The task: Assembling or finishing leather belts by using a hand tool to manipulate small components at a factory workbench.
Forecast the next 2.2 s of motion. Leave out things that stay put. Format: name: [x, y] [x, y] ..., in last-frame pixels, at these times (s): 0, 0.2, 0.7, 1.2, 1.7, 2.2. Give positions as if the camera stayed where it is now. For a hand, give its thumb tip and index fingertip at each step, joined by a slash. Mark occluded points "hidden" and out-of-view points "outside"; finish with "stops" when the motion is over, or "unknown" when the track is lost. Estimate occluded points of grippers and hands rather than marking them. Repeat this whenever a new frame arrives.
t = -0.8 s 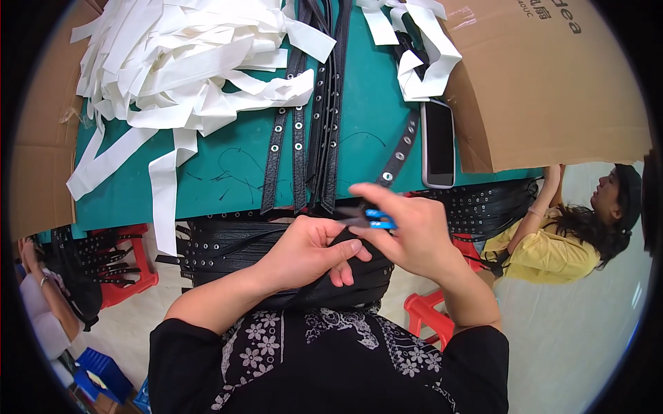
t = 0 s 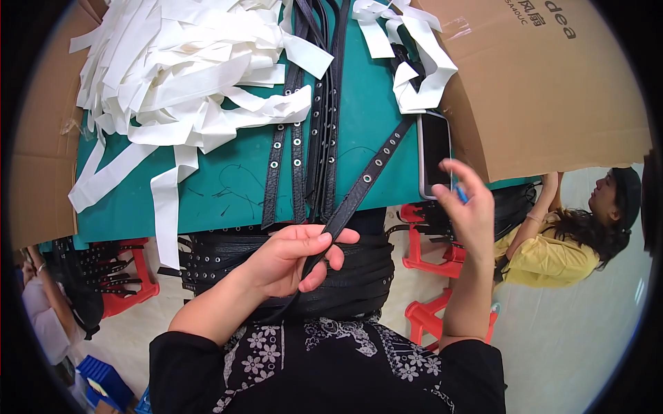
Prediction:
blue-handled thread snips: [461, 195] [416, 203] [359, 215] [381, 186] [358, 222] [382, 210]
left hand: [323, 233]/[352, 237] [326, 236]/[353, 239] [332, 226]/[347, 225] [325, 228]/[345, 219] [328, 237]/[345, 232] [321, 238]/[340, 224]
right hand: [439, 188]/[442, 175] [392, 196]/[391, 184] [364, 203]/[352, 200] [361, 199]/[355, 192] [366, 219]/[358, 210] [386, 213]/[388, 197]

